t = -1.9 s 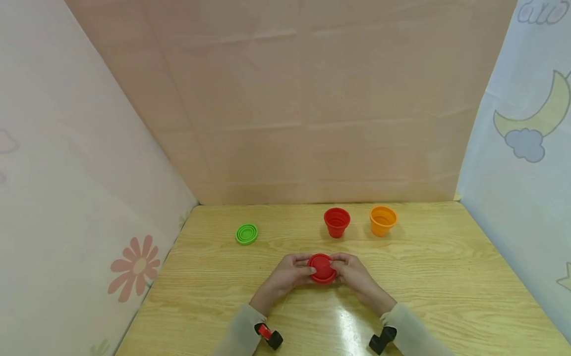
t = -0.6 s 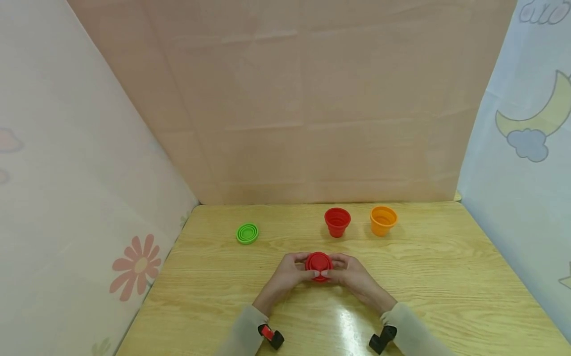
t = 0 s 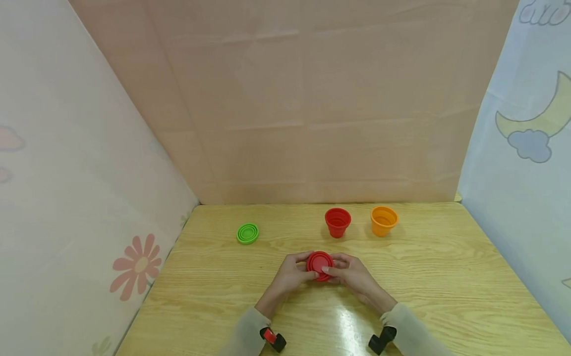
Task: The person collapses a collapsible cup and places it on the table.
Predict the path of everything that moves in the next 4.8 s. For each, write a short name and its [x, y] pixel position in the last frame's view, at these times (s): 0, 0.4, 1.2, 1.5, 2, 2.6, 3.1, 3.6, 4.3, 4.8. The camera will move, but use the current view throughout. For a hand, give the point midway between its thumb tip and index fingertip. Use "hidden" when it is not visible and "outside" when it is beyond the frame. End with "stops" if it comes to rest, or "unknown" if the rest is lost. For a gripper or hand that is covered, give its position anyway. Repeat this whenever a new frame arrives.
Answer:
left hand: [324, 267] [321, 265] [319, 268] [317, 267] [318, 266] [314, 259] [319, 266] [314, 261] [314, 268] [309, 267]

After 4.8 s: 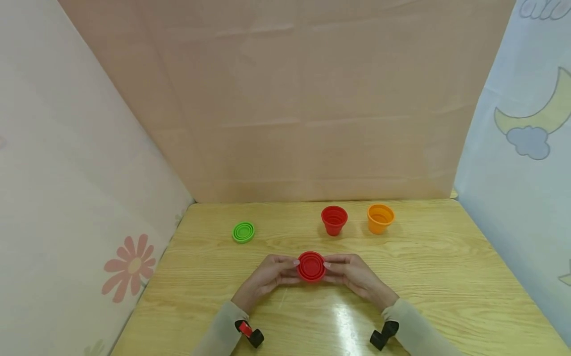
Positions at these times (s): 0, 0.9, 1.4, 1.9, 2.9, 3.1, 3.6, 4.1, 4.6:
red collapsible cup: [310, 266] [298, 251] [287, 237] [287, 231] stops
left hand: [306, 266] [293, 251] [283, 237] [282, 231] [281, 230] [281, 230] [283, 220] [302, 224] [322, 225]
right hand: [327, 267] [313, 250] [302, 235] [301, 230] [300, 228] [299, 229] [301, 242] [326, 240] [353, 235]

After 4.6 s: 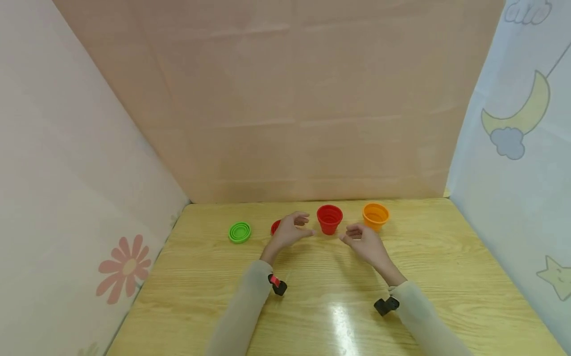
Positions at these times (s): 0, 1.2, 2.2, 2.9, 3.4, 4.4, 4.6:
red collapsible cup: [329, 220] [330, 220] [321, 252] [314, 262] [312, 261] [314, 270] [316, 270]
left hand: [317, 224] [330, 219] [322, 253] [313, 263] [313, 262] [314, 266] [316, 268]
right hand: [348, 234] [338, 222] [331, 256] [327, 266] [326, 264] stops

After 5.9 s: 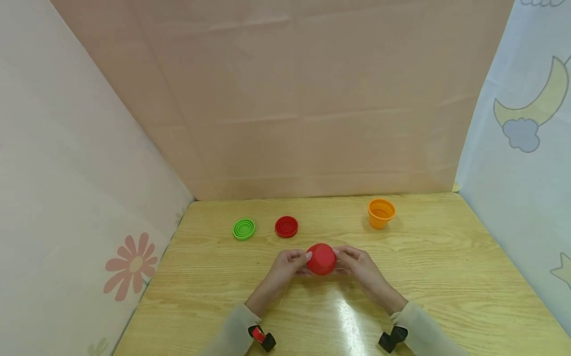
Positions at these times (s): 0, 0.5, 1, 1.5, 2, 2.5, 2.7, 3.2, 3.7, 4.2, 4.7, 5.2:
right hand: [336, 255] [335, 259] [333, 262] [332, 264] [333, 267] [338, 264] [339, 264] [338, 262] stops

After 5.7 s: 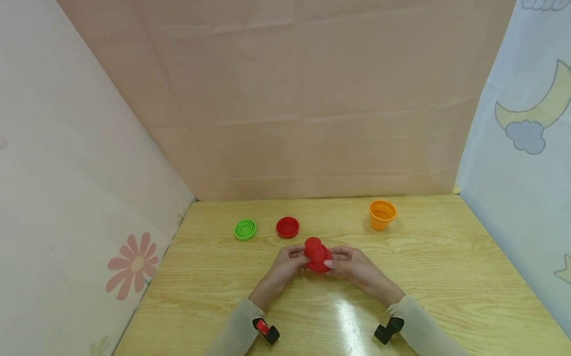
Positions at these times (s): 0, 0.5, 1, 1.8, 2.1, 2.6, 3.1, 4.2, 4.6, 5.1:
red collapsible cup: [317, 255] [323, 256] [323, 255] [321, 255] [320, 254] [319, 261] [319, 261] [320, 267] stops

